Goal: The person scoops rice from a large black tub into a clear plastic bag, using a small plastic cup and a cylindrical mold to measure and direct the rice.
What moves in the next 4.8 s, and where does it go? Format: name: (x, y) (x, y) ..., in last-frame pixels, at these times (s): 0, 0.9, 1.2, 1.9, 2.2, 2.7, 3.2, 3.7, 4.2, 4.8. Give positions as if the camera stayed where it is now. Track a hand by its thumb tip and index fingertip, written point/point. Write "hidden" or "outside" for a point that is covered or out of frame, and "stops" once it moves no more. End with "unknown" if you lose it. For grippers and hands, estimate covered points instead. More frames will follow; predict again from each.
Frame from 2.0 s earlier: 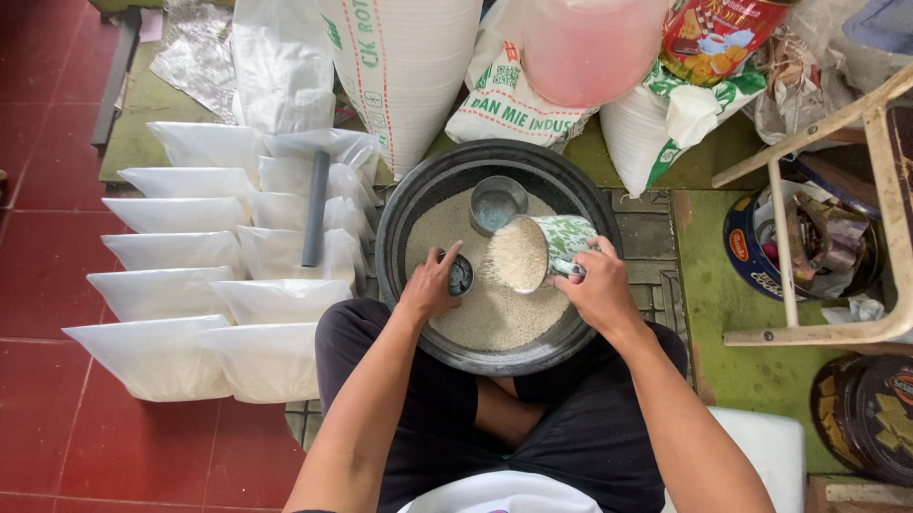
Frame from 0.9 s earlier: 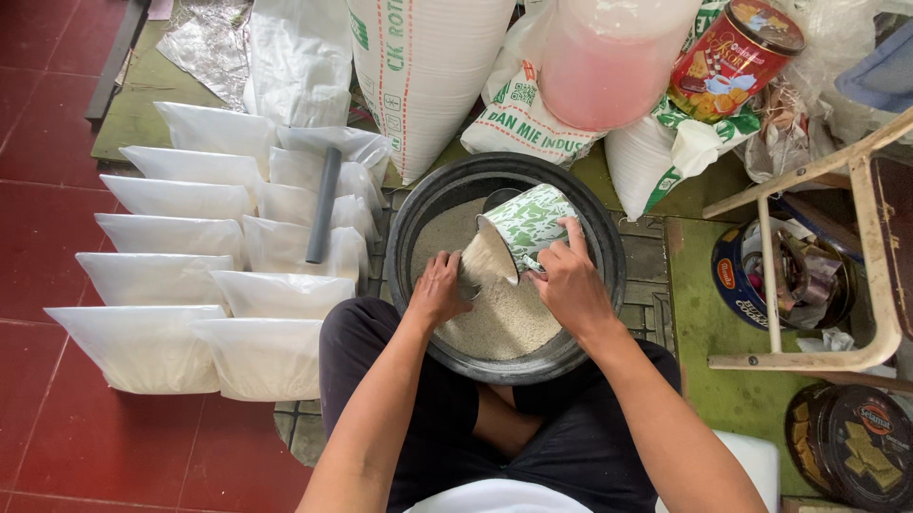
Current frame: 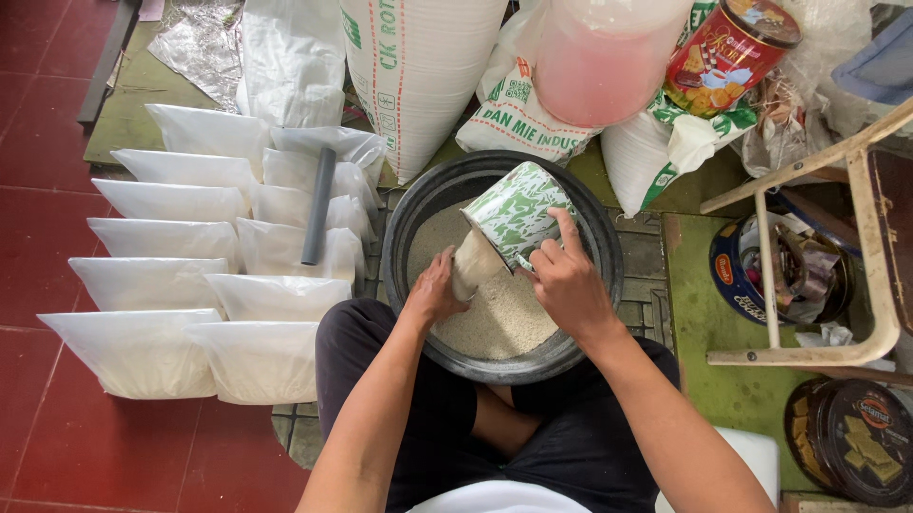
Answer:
green and white enamel mug: (518, 215) (525, 199) (553, 222) (649, 214) (664, 243) (630, 267) (646, 265) stops
gray plastic pipe: (318, 207) (318, 207) (318, 207) (318, 207) (318, 207) (318, 207) (318, 207) (317, 205) (391, 195) (475, 310)
left hand: (466, 308)/(453, 248) (461, 317)/(453, 254) (422, 290)/(434, 259) (443, 314)/(447, 251) (450, 313)/(449, 251) (447, 311)/(445, 252) (418, 246)/(416, 235) (321, 251)/(299, 239) (362, 238)/(346, 216) (433, 303)/(426, 279)
right hand: (518, 270)/(543, 272) (532, 256)/(548, 269) (558, 260)/(590, 272) (660, 246)/(672, 257) (698, 267)/(692, 278) (662, 291)/(664, 289) (542, 304)/(553, 290) (547, 304)/(556, 294) (541, 301)/(555, 288) (518, 342)/(517, 327)

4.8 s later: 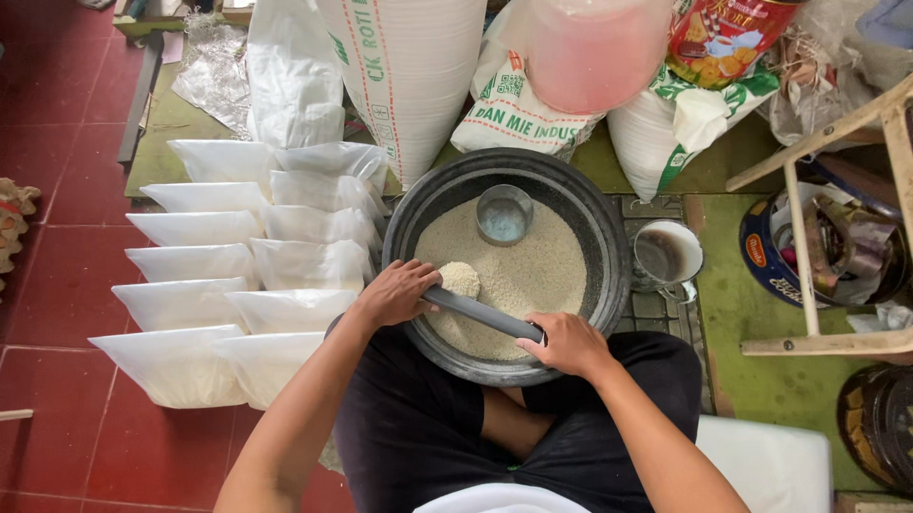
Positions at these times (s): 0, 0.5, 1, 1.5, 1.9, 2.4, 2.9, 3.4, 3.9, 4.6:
small metal measuring cup: (458, 282) (458, 282) (458, 282) (458, 282) (458, 282) (458, 282) (458, 282) (461, 284) (538, 237) (537, 222)
gray plastic pipe: (482, 313) (481, 313) (491, 287) (417, 232) (314, 223) (326, 219) (325, 227) stops
left hand: (440, 309)/(433, 285) (428, 306)/(427, 283) (437, 266)/(440, 253) (365, 243)/(363, 220) (318, 264)/(309, 275) (346, 228)/(334, 231) (412, 245)/(399, 211) stops
right hand: (525, 344)/(526, 328) (524, 346)/(533, 336) (530, 326)/(538, 316) (524, 315)/(537, 299) (524, 319)/(535, 305) (520, 323)/(535, 308) (454, 324)/(472, 261) (452, 310)/(465, 255) (514, 262)/(564, 206) (532, 249)/(549, 195)

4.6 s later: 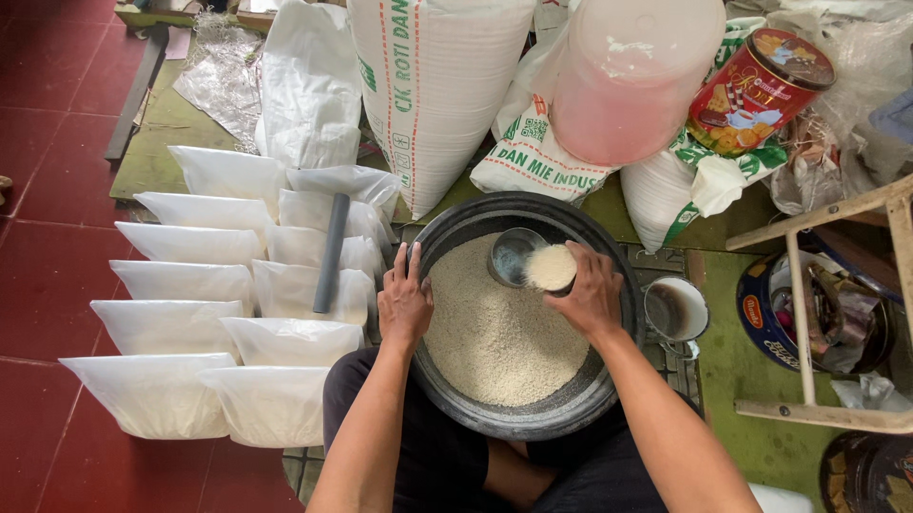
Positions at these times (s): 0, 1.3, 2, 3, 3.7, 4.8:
small metal measuring cup: (553, 271) (545, 260) (542, 261) (585, 324) (579, 332) (467, 332)
left hand: (427, 284)/(417, 245) (428, 283)/(417, 243) (428, 287)/(416, 243) (509, 287)/(516, 278) (498, 296)/(507, 275) (433, 301)/(447, 292)
right hand: (546, 297)/(568, 246) (551, 279)/(555, 229) (547, 287)/(540, 228) (561, 348)/(606, 292) (558, 353)/(598, 306) (462, 356)/(477, 300)

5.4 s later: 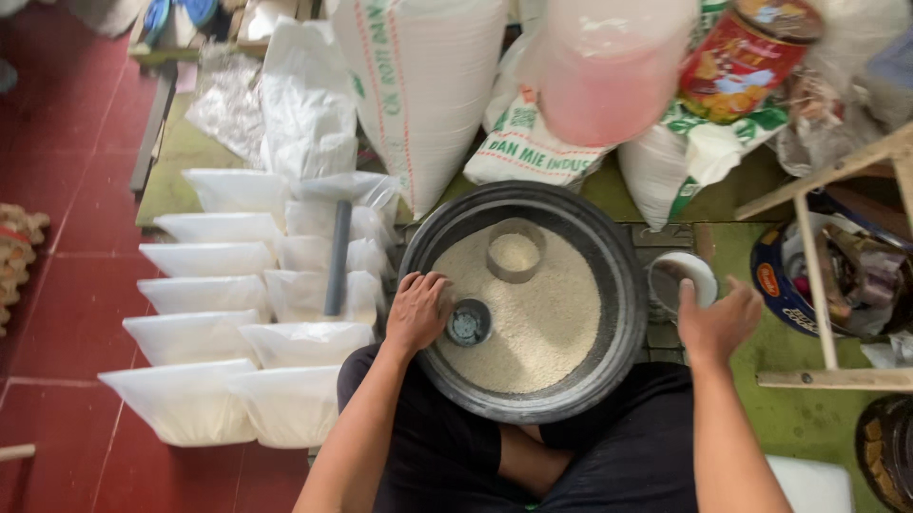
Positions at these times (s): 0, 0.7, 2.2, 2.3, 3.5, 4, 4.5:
green and white enamel mug: (679, 281) (733, 264) (534, 334) (533, 333) (533, 337) (571, 300) (573, 298)
small metal measuring cup: (468, 322) (475, 295) (459, 291) (459, 291) (467, 296) (503, 330) (479, 311)
left hand: (456, 297)/(452, 285) (480, 320)/(472, 265) (457, 342)/(472, 333) (459, 346)/(473, 334) (472, 325)/(469, 274) (506, 357)/(502, 305) (480, 342)/(479, 289)
right hand: (689, 280)/(731, 279) (724, 293)/(737, 341) (525, 376)/(544, 310) (523, 375)/(546, 309) (539, 346)/(566, 377) (585, 325)/(617, 352) (577, 323)/(614, 347)

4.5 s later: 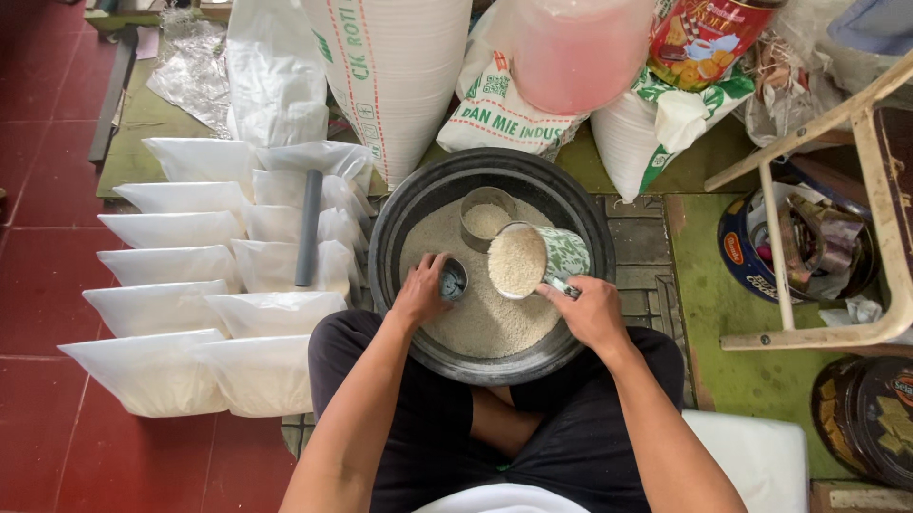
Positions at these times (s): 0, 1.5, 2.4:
green and white enamel mug: (538, 259) (496, 227) (491, 219)
right hand: (542, 284)/(577, 307) (494, 282)/(518, 278) (493, 279)/(519, 275)

